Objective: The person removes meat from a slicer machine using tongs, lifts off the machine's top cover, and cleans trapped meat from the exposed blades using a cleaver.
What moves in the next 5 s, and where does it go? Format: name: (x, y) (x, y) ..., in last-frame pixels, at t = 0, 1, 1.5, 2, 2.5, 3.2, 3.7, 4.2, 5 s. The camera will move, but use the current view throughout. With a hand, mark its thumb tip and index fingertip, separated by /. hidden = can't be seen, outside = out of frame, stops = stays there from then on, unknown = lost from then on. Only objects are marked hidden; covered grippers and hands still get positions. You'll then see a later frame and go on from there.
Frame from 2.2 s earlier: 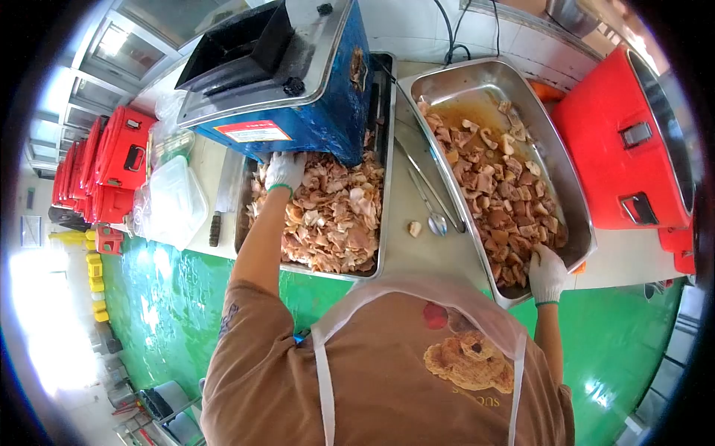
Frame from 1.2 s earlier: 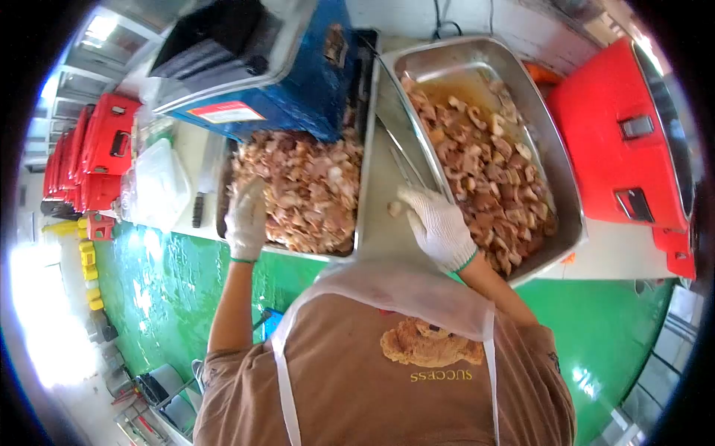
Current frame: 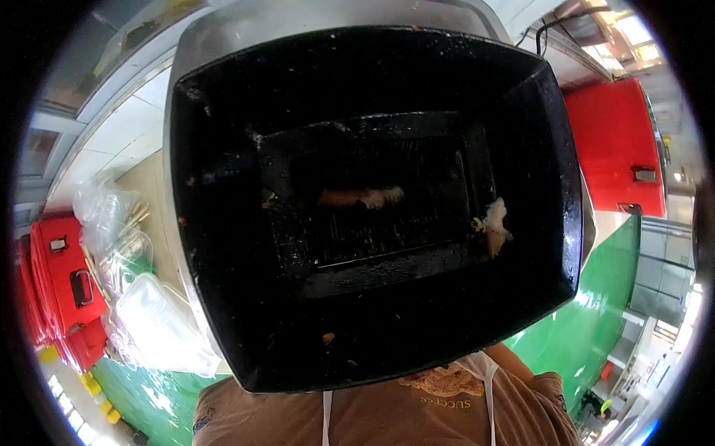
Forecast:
metal tongs: (510, 247) (499, 247) (570, 281) (672, 304) (568, 168) (505, 213) (485, 216) (471, 216) (502, 208)
left hand: (320, 330)/(326, 315) (322, 329)/(328, 317) (320, 331)/(326, 320) (332, 337)/(338, 326) (322, 327)/(327, 313) stops
right hand: (456, 297)/(461, 283) (509, 265)/(511, 261) (560, 315)/(564, 301) (608, 351)/(626, 299) (589, 256)/(611, 221) (574, 258)/(596, 226) (565, 260)/(585, 236) (554, 267)/(575, 247) (569, 246)/(588, 223)

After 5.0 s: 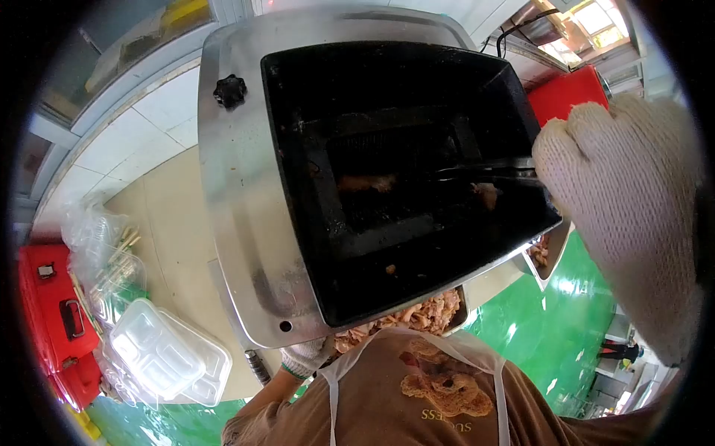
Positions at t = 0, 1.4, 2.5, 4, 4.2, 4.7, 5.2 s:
metal tongs: (492, 171) (486, 171) (484, 238) (483, 249) stops
blue meat slicer with steel top and black hopper: (369, 178) (369, 178) (369, 178) (374, 144) (375, 146) (374, 155) (368, 155)
left hand: (329, 333)/(332, 315) (327, 331)/(331, 316) (348, 365)/(353, 356) (214, 32)/(253, 35) (221, 31)/(255, 39) (229, 34)/(257, 45) (223, 71)/(219, 74)
right hand: (547, 195)/(558, 176) (550, 192)/(544, 165) (485, 269)/(494, 249) (538, 194)/(513, 175) (540, 200)/(517, 163) (537, 203)/(516, 153) (547, 193)/(515, 160)

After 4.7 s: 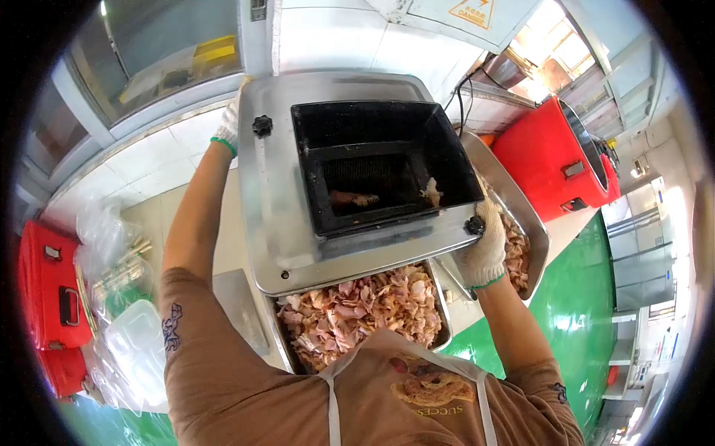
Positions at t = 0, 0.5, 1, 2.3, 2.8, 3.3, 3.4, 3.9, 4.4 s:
black star knob: (434, 117) (434, 117) (434, 117) (424, 106) (429, 105) (441, 104) (420, 103) stops
left hand: (253, 84)/(271, 96) (246, 113)/(240, 116) (203, 190)/(212, 156) (263, 195)/(239, 151) (255, 199)/(236, 151) unknown
right hand: (478, 202)/(464, 172) (484, 192)/(463, 177) (480, 212)/(469, 201) (424, 117)/(415, 104) (430, 118)/(415, 110) (441, 114)/(431, 108) (416, 108)/(410, 93) (437, 111)/(424, 102) (430, 108)/(417, 97)

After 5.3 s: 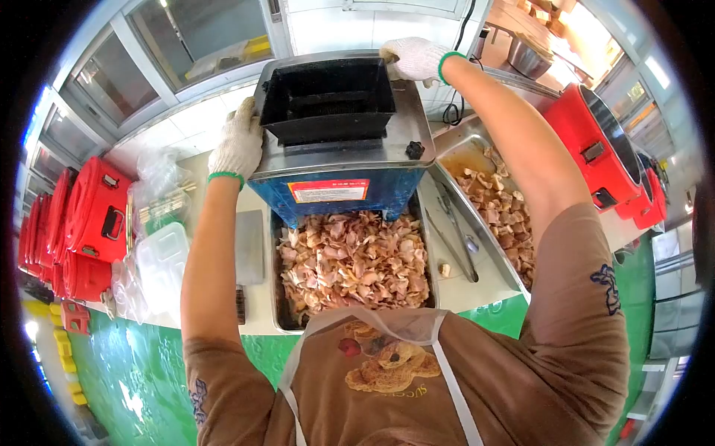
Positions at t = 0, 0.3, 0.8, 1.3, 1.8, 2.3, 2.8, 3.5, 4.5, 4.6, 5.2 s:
black star knob: (414, 149) (414, 149) (414, 149) (414, 149) (414, 149) (408, 140) (403, 140) (414, 138) (419, 139) (422, 137) (416, 134)
left hand: (254, 119)/(251, 99) (255, 119)/(251, 100) (254, 119)/(251, 100) (262, 130)/(264, 99) (266, 127)/(272, 99) (261, 127)/(260, 104) (261, 120)/(260, 101) (269, 116)/(267, 105) (401, 161)/(427, 144) (406, 155)/(421, 146) (433, 143)/(401, 128)
right hand: (392, 70)/(384, 61) (397, 72)/(393, 68) (401, 72)/(394, 70) (393, 68)/(386, 66) (401, 51)/(393, 54) (396, 155)/(434, 145) (408, 157)/(435, 152) (409, 151)/(420, 142) (453, 129)/(436, 105) (477, 147)/(465, 123) (443, 295)/(437, 290)

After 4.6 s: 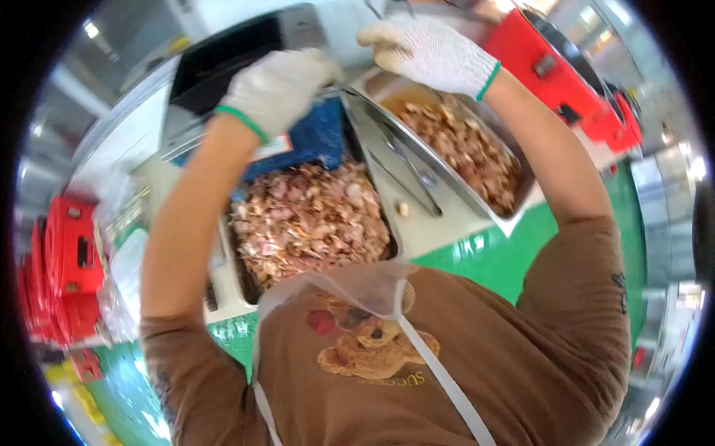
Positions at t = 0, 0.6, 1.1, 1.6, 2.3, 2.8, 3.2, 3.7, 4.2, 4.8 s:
black star knob: (326, 69) (306, 69) (302, 67) (305, 70) (314, 69) (327, 76) (329, 73) hidden hidden (179, 196)
black star knob: hidden hidden hidden hidden hidden hidden hidden hidden (170, 78) (182, 70)
left hand: (310, 89)/(326, 77) (338, 71)/(303, 66) (325, 76)/(302, 69) (334, 79)/(311, 74) (312, 85)/(333, 75) (333, 86)/(323, 76) (339, 81)/(329, 70) (302, 196)/(326, 191) (179, 225)/(179, 226) (181, 71)/(190, 61)
right hand: (380, 59)/(366, 42) (394, 232)/(388, 229) (413, 220)/(405, 221) (392, 215)/(384, 213) (388, 221)/(383, 224) (389, 222)/(382, 223) (386, 219)/(378, 219) (297, 249)/(279, 228) (324, 204)/(310, 197) (333, 186)/(321, 177)

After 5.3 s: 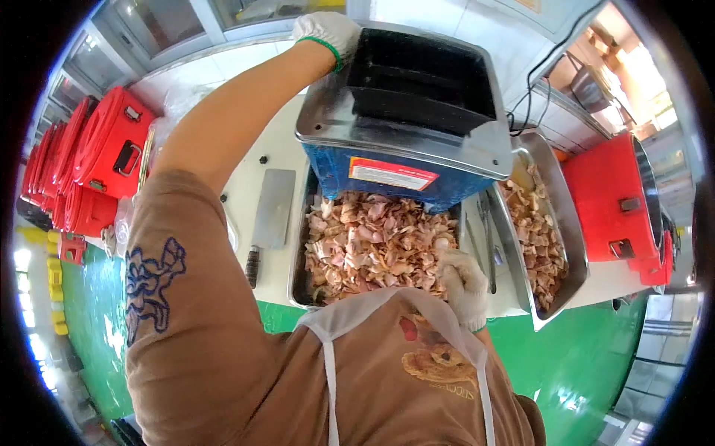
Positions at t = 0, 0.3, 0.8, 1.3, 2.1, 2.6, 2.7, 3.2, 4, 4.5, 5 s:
black star knob: (349, 40) (346, 39) (356, 34) (350, 39) (350, 38) (348, 41) (348, 40) (349, 37) (350, 38) (355, 40) (309, 25)
left hand: (337, 34)/(337, 30) (342, 38)/(351, 33) (349, 36)/(365, 27) (337, 44)/(345, 37) (336, 42)/(336, 38) (339, 38)/(342, 34) (343, 41)/(332, 40) (344, 42)/(340, 39) (342, 41)/(338, 40) (345, 47)/(353, 30) (311, 32)/(304, 32)
right hand: (446, 270)/(444, 261) (458, 283)/(459, 275) (461, 282)/(459, 274) (452, 276)/(449, 269) (457, 275)/(449, 269) (456, 274)/(449, 268) (456, 272)/(447, 267) (455, 271)/(447, 266) (449, 270)/(442, 265) stops

